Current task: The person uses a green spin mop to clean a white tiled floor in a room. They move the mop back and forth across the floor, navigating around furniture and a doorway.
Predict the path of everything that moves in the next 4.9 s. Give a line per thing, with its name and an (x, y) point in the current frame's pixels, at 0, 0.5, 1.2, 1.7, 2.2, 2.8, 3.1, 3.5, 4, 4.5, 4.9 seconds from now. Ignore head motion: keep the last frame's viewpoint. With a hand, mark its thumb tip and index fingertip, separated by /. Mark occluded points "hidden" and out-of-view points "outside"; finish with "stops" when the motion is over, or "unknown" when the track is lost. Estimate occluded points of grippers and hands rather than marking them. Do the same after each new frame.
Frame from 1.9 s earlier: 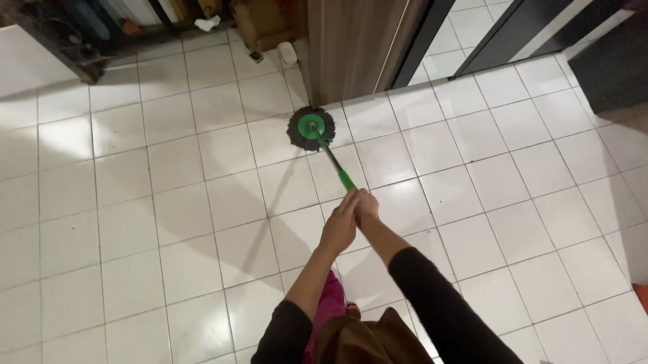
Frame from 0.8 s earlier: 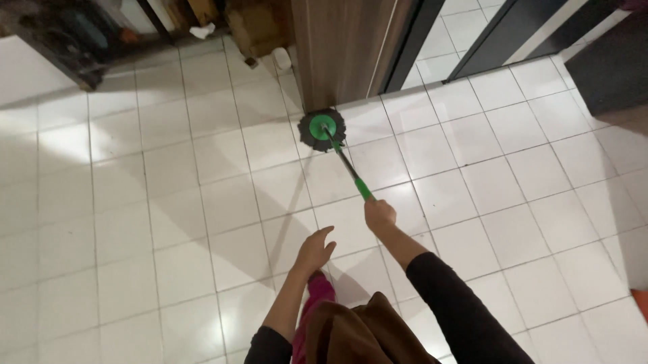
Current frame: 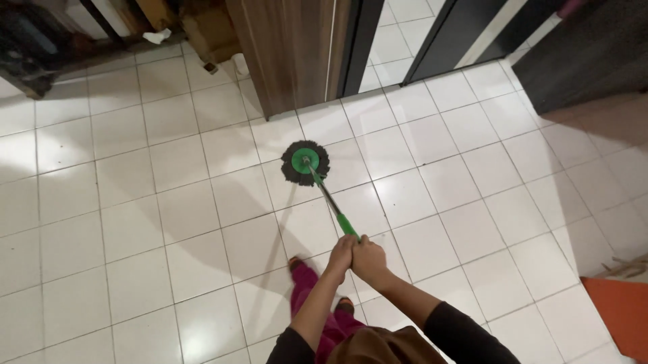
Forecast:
green spin mop: (318, 180) (284, 138) (269, 139) (281, 121) (363, 89) (312, 127) (216, 154) (263, 142) (417, 127) (335, 163) (255, 181)
left hand: (354, 232)/(350, 235) (272, 186)/(265, 195) (230, 196)/(235, 185) (228, 177)/(232, 171) (319, 120)/(321, 116) (248, 182)/(251, 172) (156, 208)/(158, 213) (185, 198)/(184, 200) (377, 178)/(374, 171) (262, 203)/(260, 200) (179, 221)/(178, 225)
right hand: (354, 258)/(357, 244) (259, 191)/(260, 187) (249, 196)/(248, 193) (240, 177)/(252, 176) (322, 128)/(329, 127) (275, 176)/(276, 174) (187, 209)/(185, 208) (223, 196)/(217, 191) (381, 182)/(382, 162) (283, 206)/(283, 194) (207, 228)/(208, 215)

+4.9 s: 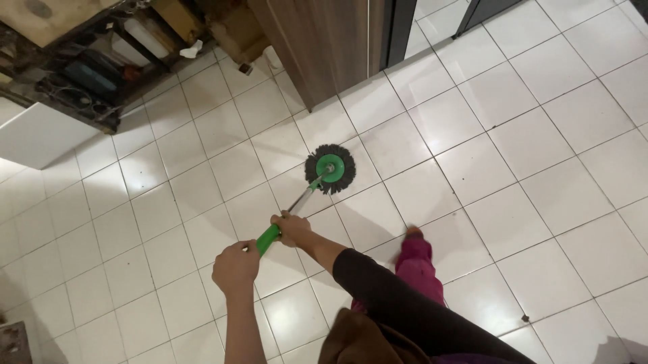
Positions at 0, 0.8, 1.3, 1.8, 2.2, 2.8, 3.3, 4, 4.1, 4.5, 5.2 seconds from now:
green spin mop: (312, 188) (416, 161) (470, 151) (488, 190) (505, 218) (473, 92) (521, 154) (535, 152) (531, 147) (597, 174) (532, 98)
left hand: (252, 245)/(251, 246) (365, 213)/(365, 213) (498, 207)/(486, 208) (451, 299)/(441, 291) (558, 296)/(552, 282) (493, 238)/(485, 230) (591, 232)/(584, 218) (632, 276)/(607, 249) (627, 269)/(600, 245) outside (590, 159)/(559, 143)
right hand: (275, 238)/(273, 225) (386, 209)/(373, 192) (471, 215)/(473, 206) (540, 286)/(533, 260) (566, 309)/(554, 285) (516, 153)/(510, 142) (596, 242)/(580, 216) (575, 232)/(563, 215) (581, 217)/(568, 201) (642, 228)/(627, 215) (560, 152)/(549, 139)

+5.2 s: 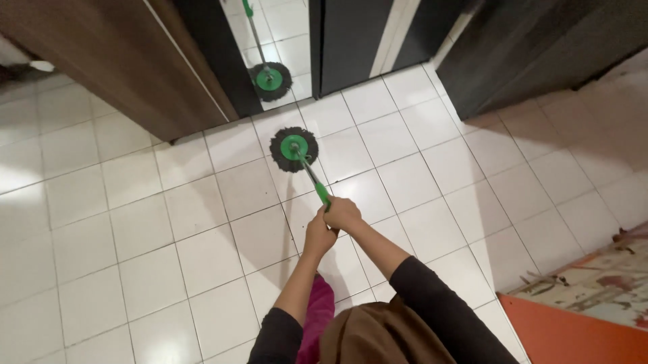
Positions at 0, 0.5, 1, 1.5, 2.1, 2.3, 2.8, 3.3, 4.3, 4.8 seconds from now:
green spin mop: (306, 165) (341, 153) (452, 142) (458, 103) (453, 69) (455, 73) (514, 97) (491, 75) (491, 86) (535, 119)
left hand: (339, 224)/(327, 206) (410, 208)/(396, 186) (502, 209)/(491, 183) (497, 171)/(488, 149) (477, 127)/(470, 111) (480, 137)/(468, 122) (578, 143)/(556, 130) (521, 120)/(501, 110) (540, 137)/(518, 139) (614, 181)/(612, 151)
right hand: (322, 215)/(327, 201) (395, 195)/(393, 191) (504, 189)/(499, 189) (483, 157)/(484, 156) (474, 125)/(468, 116) (481, 135)/(473, 122) (574, 147)/(557, 140) (524, 114)/(513, 112) (516, 140)/(508, 135) (613, 177)/(597, 173)

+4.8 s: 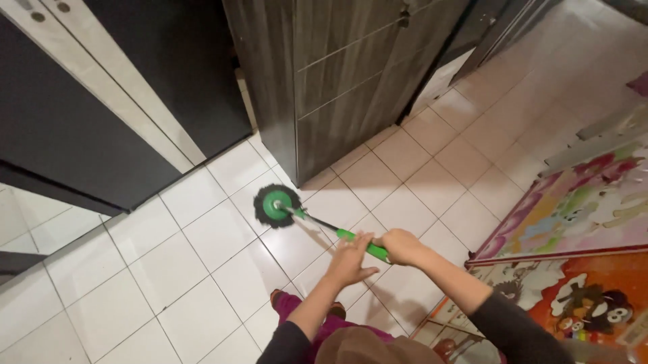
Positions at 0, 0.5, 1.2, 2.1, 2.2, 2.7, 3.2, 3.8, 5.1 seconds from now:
green spin mop: (302, 214) (261, 188) (281, 224) (209, 200) (206, 206) (209, 183) (202, 205) (201, 283) (176, 249)
left hand: (379, 271)/(373, 235) (328, 254)/(314, 229) (349, 265)/(345, 248) (247, 265)/(238, 230) (250, 268)/(242, 230) (256, 228)/(244, 205) (223, 275)/(226, 274) (228, 339)/(229, 326) (230, 324)/(222, 315)
right hand: (389, 256)/(378, 252) (316, 228)/(311, 221) (360, 262)/(342, 260) (248, 256)/(256, 253) (253, 256)/(258, 254) (250, 223)/(241, 214) (250, 261)/(230, 234) (223, 324)/(222, 324) (235, 343)/(210, 316)

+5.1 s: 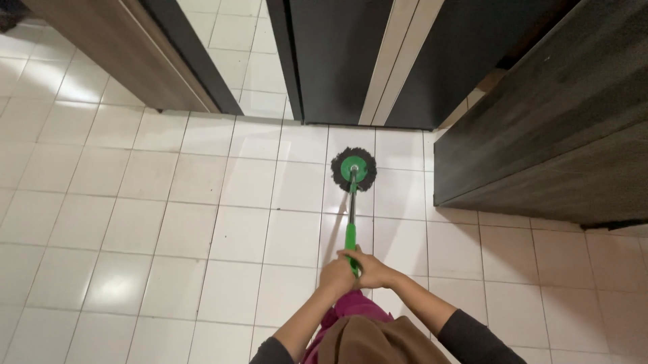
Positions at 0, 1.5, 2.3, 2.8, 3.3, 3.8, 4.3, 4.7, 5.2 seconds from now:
green spin mop: (353, 188) (304, 197) (304, 187) (284, 141) (256, 119) (221, 119) (167, 125) (104, 111) (164, 139)
left hand: (352, 275)/(345, 261) (316, 287)/(302, 265) (384, 238)/(375, 216) (371, 144)/(355, 137) (348, 96)/(329, 100) (300, 103)/(278, 107) (247, 132)/(231, 140) (194, 112)/(183, 117) (244, 132)/(236, 140)
right hand: (349, 292)/(338, 254) (313, 295)/(303, 261) (391, 236)/(374, 225) (376, 148)/(359, 142) (344, 111)/(332, 108) (280, 108)/(283, 108) (240, 135)/(230, 129) (188, 119)/(178, 113) (227, 136)/(220, 136)

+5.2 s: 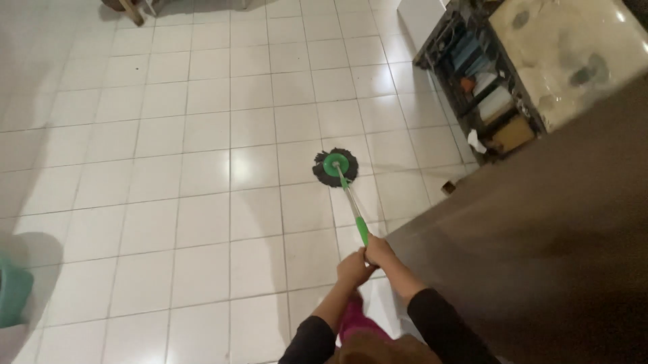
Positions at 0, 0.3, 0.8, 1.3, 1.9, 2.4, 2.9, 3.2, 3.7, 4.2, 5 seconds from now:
green spin mop: (344, 183) (384, 242) outside outside (494, 280) (472, 211) (460, 162) (462, 171) (476, 256) (446, 236) (460, 263)
left hand: (377, 264)/(367, 251) (419, 319)/(405, 305) outside outside (519, 337)/(505, 326) (501, 265)/(497, 266) (480, 207)/(472, 203) (489, 215)/(477, 209) (542, 304)/(526, 284) (473, 288)/(462, 283) (476, 308)/(471, 298)
right hand: (365, 251)/(365, 236) (412, 314)/(408, 293) outside outside (510, 331)/(501, 314) (491, 255)/(483, 250) (475, 197)/(472, 198) (477, 208)/(475, 208) (519, 292)/(513, 290) (467, 282)/(459, 272) (486, 309)/(473, 293)

